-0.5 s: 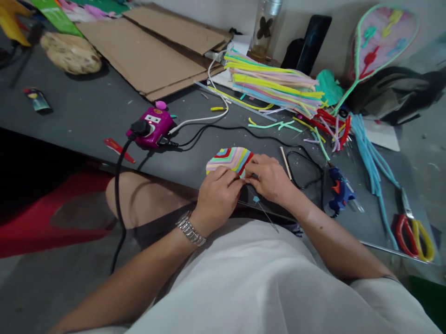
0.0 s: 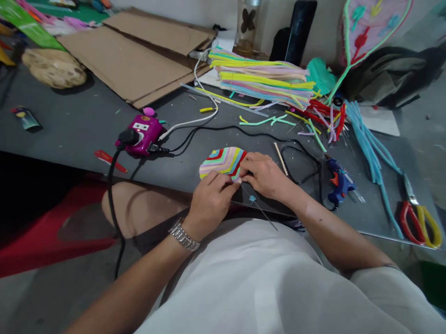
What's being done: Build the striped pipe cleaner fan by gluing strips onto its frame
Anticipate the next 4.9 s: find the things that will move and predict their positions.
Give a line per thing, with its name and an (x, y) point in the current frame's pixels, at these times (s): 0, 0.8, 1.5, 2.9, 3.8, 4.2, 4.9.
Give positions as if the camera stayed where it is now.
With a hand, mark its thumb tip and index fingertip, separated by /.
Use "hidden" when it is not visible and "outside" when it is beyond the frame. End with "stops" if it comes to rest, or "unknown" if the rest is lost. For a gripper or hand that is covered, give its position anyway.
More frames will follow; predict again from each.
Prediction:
blue hot glue gun: (340, 181) (340, 181) (341, 181) (274, 190) (276, 192) (339, 174) (339, 181)
right hand: (244, 176)/(242, 179) (245, 174)/(239, 178) (331, 184)/(342, 201) (267, 202)/(274, 201) (269, 201)/(277, 200) (333, 175)/(325, 180) (337, 186)/(332, 183)

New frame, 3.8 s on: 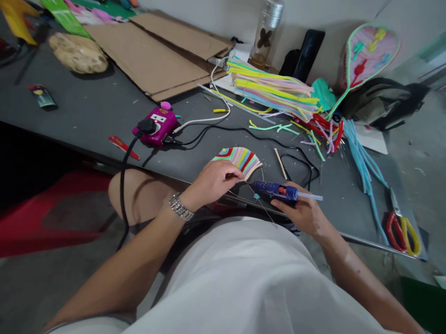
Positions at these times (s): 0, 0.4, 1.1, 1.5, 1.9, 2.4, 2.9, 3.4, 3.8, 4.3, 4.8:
blue hot glue gun: (279, 192) (336, 180) (335, 188) stops
left hand: (241, 178)/(245, 181) (241, 179)/(244, 183) (240, 179)/(244, 183) (241, 179)/(244, 181) (239, 179)/(244, 182) (237, 180)/(243, 183) (238, 181)/(243, 184) (236, 182)/(243, 184) stops
right hand: (273, 200)/(279, 200) (332, 180)/(323, 185) (333, 191)/(329, 189) (336, 210)/(342, 199) (265, 192)/(251, 185) (261, 188)/(246, 179) stops

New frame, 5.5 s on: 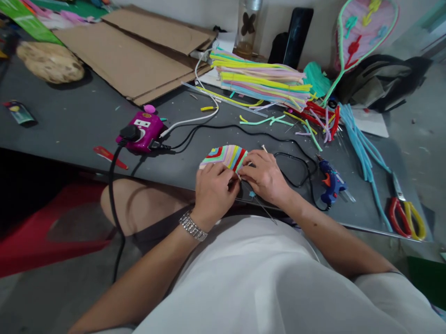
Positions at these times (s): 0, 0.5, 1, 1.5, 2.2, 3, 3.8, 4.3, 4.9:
striped pipe cleaner fan on wire frame: (226, 160) (225, 160) (225, 160) (225, 159) (229, 159) (222, 175) (223, 188) (228, 191) (234, 189)
left hand: (237, 178)/(233, 182) (233, 180)/(235, 182) (231, 181)/(236, 182) (237, 177)/(236, 181) (237, 177)/(236, 181) (246, 161)/(243, 154) (245, 174)/(239, 178) (248, 170)/(242, 177) (247, 163)/(240, 168)
right hand: (241, 173)/(238, 176) (240, 173)/(239, 175) (240, 171)/(239, 174) (248, 167)/(242, 165) (258, 174)/(256, 176) (254, 161)/(251, 164) (250, 170)/(252, 174) (251, 179)/(252, 176) (263, 186)/(258, 188)

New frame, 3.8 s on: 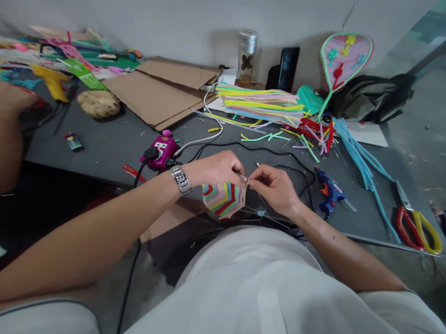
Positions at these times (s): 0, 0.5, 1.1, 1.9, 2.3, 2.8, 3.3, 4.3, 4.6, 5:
striped pipe cleaner fan on wire frame: (224, 198) (229, 200) (234, 199) (232, 204) (234, 206) (235, 205) (235, 205) stops
left hand: (244, 185)/(239, 188) (246, 181)/(242, 187) (244, 175)/(239, 180) (235, 179)/(232, 181) (239, 184)/(238, 183) (237, 182)/(233, 185) (233, 180)/(229, 179) (229, 183)/(231, 190) (228, 183)/(228, 189) (226, 183)/(227, 190)
right hand: (248, 181)/(250, 185) (249, 190)/(251, 187) (261, 196)/(256, 198) (250, 191)/(246, 197) stops

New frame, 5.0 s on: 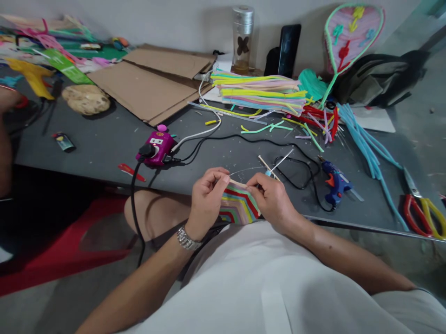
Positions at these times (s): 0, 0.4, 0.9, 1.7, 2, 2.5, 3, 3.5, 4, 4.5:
left hand: (228, 178)/(229, 186) (235, 185)/(228, 172) (236, 180)/(233, 185) (232, 177)/(230, 184) (230, 177)/(228, 183) (228, 177)/(225, 184) (230, 178)/(228, 185) (233, 179)/(231, 185) (229, 175)/(227, 181) (234, 174)/(230, 180)
right hand: (252, 188)/(247, 193) (252, 188)/(246, 192) (257, 186)/(246, 183) (258, 189)/(253, 191) (259, 189)/(252, 194) (257, 192)/(247, 194) (243, 187)/(238, 187) (242, 183)/(241, 190) (263, 195)/(262, 194) (265, 191)/(261, 197)

